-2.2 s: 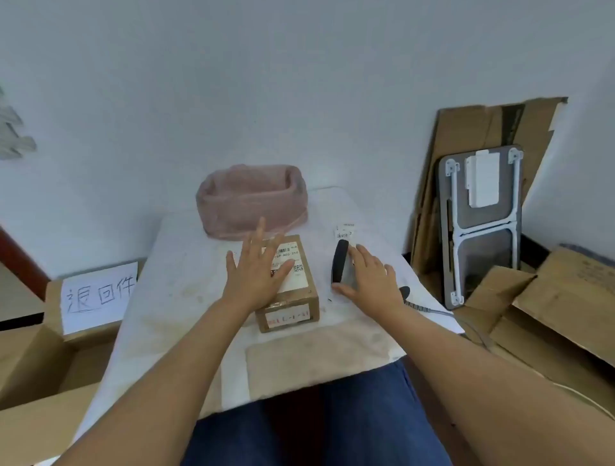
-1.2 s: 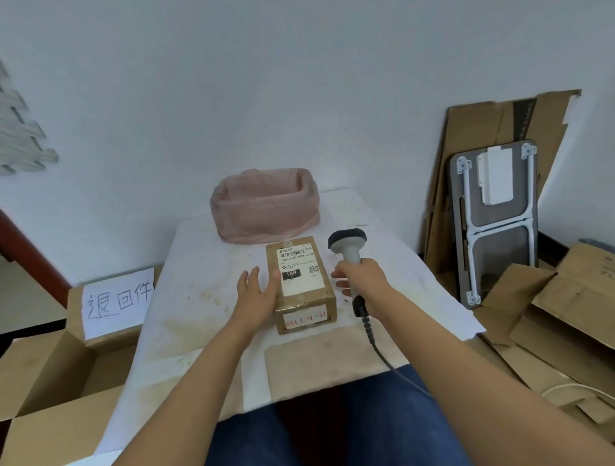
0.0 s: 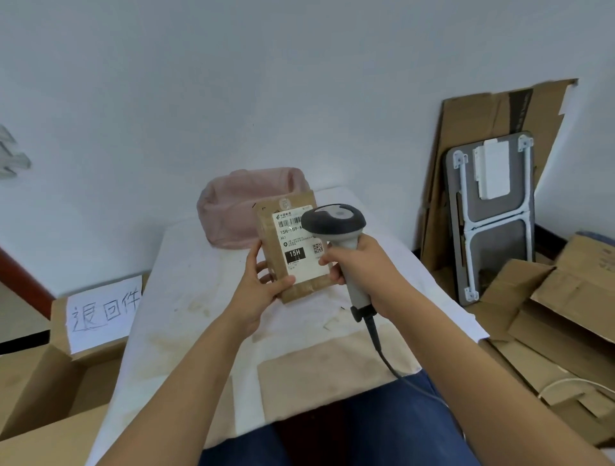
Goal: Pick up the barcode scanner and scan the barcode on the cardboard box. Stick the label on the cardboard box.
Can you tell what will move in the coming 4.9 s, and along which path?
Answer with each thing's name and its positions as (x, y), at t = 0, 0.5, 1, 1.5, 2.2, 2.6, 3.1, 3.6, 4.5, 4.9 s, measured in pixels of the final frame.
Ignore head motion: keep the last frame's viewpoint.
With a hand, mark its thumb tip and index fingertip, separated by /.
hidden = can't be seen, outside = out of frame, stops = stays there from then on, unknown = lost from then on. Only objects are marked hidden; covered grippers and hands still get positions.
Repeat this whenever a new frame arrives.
grey and black barcode scanner: (343, 245) (335, 282) (334, 284) (334, 283) (331, 283) (348, 272) (375, 274) (376, 270) (381, 276) (381, 276)
small cardboard parcel with shipping label: (293, 245) (291, 249) (291, 248) (290, 248) (289, 247) (294, 248) (297, 250) (298, 250) (294, 300) (297, 305)
left hand: (295, 280)/(265, 239) (299, 287)/(267, 243) (300, 286)/(268, 243) (299, 284)/(266, 243) (298, 283)/(266, 243) (298, 284)/(267, 242) (298, 285)/(267, 242) (298, 285)/(267, 242) (284, 309)/(268, 293) (270, 252)/(263, 238)
right hand: (326, 257)/(323, 258) (313, 290)/(322, 298) (314, 293)/(321, 301) (312, 290)/(321, 300) (312, 291)/(320, 304) (326, 276)/(338, 269) (376, 289)/(385, 272) (361, 285)/(389, 250) (332, 273)/(333, 263) (354, 227)/(346, 224)

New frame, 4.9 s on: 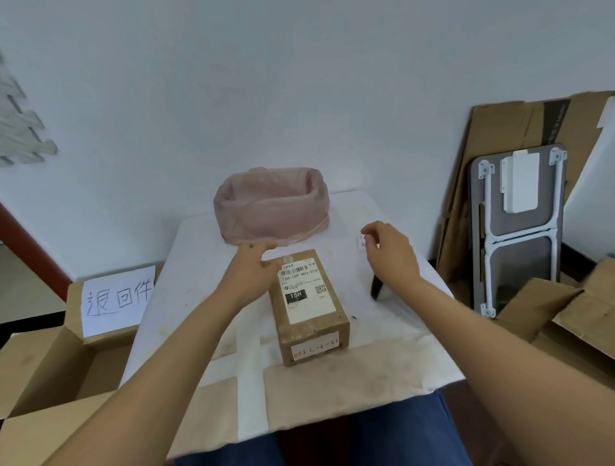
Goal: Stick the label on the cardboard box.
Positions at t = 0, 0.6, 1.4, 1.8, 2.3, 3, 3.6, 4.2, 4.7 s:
small white handwritten sticker label: (364, 241) (364, 238) (368, 232) (314, 242) (298, 266) (304, 273) (306, 290) (308, 290) (308, 285)
left hand: (284, 255)/(278, 240) (316, 228)/(318, 220) (324, 222)/(329, 216) (299, 236)/(302, 233) (288, 268)/(289, 270) (300, 284)/(303, 277) (303, 293)/(305, 284) (306, 293)/(308, 287) (304, 283)/(309, 282)
right hand: (372, 235)/(364, 230) (369, 246)/(375, 243) (374, 227)/(370, 224) (327, 236)/(325, 229) (318, 263)/(311, 265) (313, 283)/(307, 289) (313, 283)/(303, 290) (312, 287)/(305, 292) (308, 288)/(307, 290)

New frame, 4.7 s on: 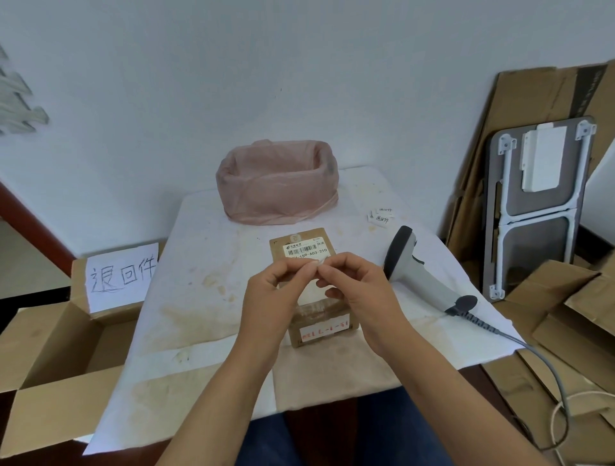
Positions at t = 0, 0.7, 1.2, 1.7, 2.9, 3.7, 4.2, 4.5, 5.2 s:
small white handwritten sticker label: (318, 265) (307, 259) (318, 260) (316, 258) (307, 261) (309, 262) stops
left hand: (314, 264)/(320, 262) (290, 255)/(300, 259) (311, 268)/(309, 269) (309, 256)/(318, 254) (296, 266)/(299, 253) (299, 259)/(303, 252) (302, 261)/(305, 257) stops
right hand: (319, 268)/(318, 271) (345, 253)/(354, 256) (319, 258)/(319, 261) (325, 259)/(323, 260) (318, 249)/(305, 257) (319, 250)/(306, 258) (319, 252)/(307, 254) (324, 249)/(312, 251) (326, 252)/(306, 256)

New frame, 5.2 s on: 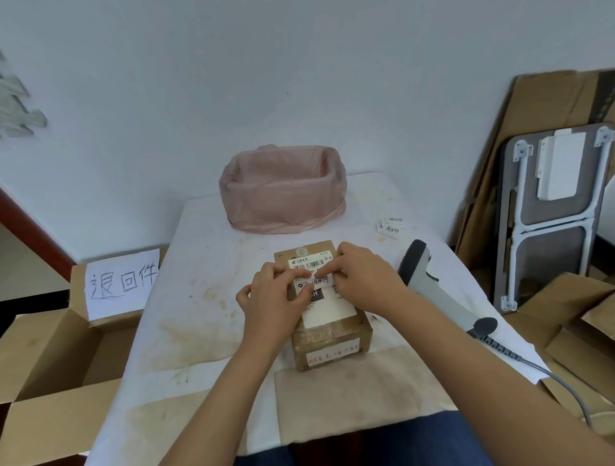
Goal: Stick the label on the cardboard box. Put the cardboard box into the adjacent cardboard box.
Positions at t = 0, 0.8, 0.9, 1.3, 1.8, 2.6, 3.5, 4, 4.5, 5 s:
small cardboard parcel with shipping label: (324, 306) (324, 306) (324, 306) (324, 306) (324, 306) (324, 306) (324, 306) (324, 306) (327, 290) (300, 276)
left hand: (310, 279)/(311, 269) (310, 280)/(310, 269) (310, 279)/(309, 269) (306, 278)/(310, 269) (305, 280)/(310, 270) (273, 260)/(284, 254) (265, 245)/(273, 236) (281, 275)/(267, 269) (319, 298)/(306, 276) (284, 290)/(262, 256)
right hand: (335, 268)/(314, 272) (340, 270)/(323, 271) (342, 273)/(325, 272) (328, 283)/(310, 274) (342, 281)/(327, 276) (336, 199)/(331, 200) (326, 161)/(310, 156) (352, 245)/(348, 234) (353, 273)/(351, 273) (331, 266)/(327, 256)

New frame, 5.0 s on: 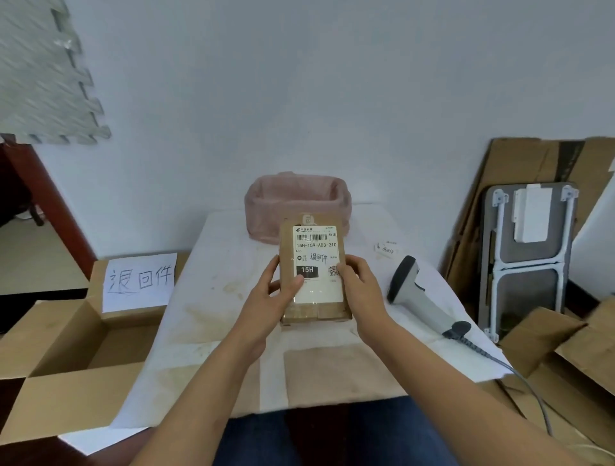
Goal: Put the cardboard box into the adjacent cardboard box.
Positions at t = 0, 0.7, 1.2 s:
small cardboard parcel with shipping label: (314, 270) (108, 284) (142, 325)
left hand: (304, 275)/(286, 251) (99, 291)/(79, 280) (132, 324)/(122, 320)
right hand: (340, 263)/(337, 256) (183, 248)/(197, 241) (158, 259)/(170, 250)

